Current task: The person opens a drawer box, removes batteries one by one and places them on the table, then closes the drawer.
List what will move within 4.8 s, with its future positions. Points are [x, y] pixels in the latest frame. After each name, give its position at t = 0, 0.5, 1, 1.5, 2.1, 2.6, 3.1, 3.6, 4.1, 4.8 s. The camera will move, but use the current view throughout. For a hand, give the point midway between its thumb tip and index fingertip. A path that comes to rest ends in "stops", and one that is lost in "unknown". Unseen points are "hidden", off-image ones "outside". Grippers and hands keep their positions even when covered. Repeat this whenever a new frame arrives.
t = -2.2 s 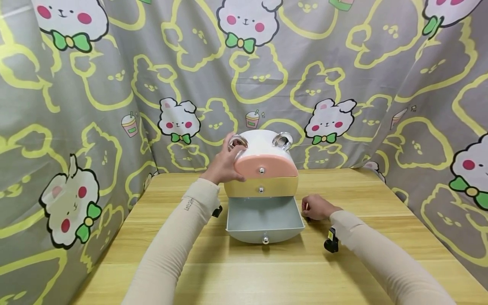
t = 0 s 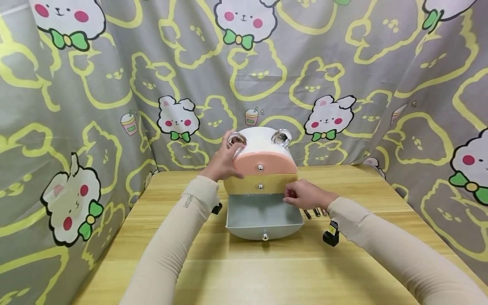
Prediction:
right hand: [287, 202] [281, 207] [275, 221] [267, 231] [261, 233] [266, 233] [264, 232] [269, 233] [268, 232] [264, 225]

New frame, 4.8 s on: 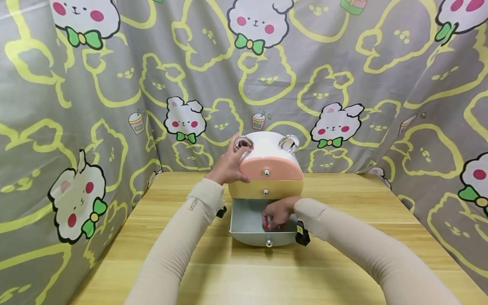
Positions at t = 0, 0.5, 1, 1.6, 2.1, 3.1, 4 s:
red battery: [267, 225] [267, 219] [271, 215] [279, 211] [290, 207] [308, 205] [312, 208]
right hand: [269, 230] [270, 225] [273, 221] [281, 217] [290, 212] [309, 208] [312, 209]

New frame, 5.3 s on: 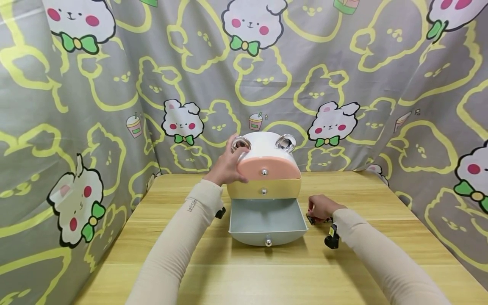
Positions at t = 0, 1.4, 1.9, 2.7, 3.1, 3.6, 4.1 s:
gray-green drawer with silver knob: [267, 224] [267, 224] [267, 224] [267, 222] [266, 220] [265, 214] [265, 210]
right hand: [311, 215] [308, 203] [294, 237] [268, 242] [267, 238] [265, 227] [264, 217]

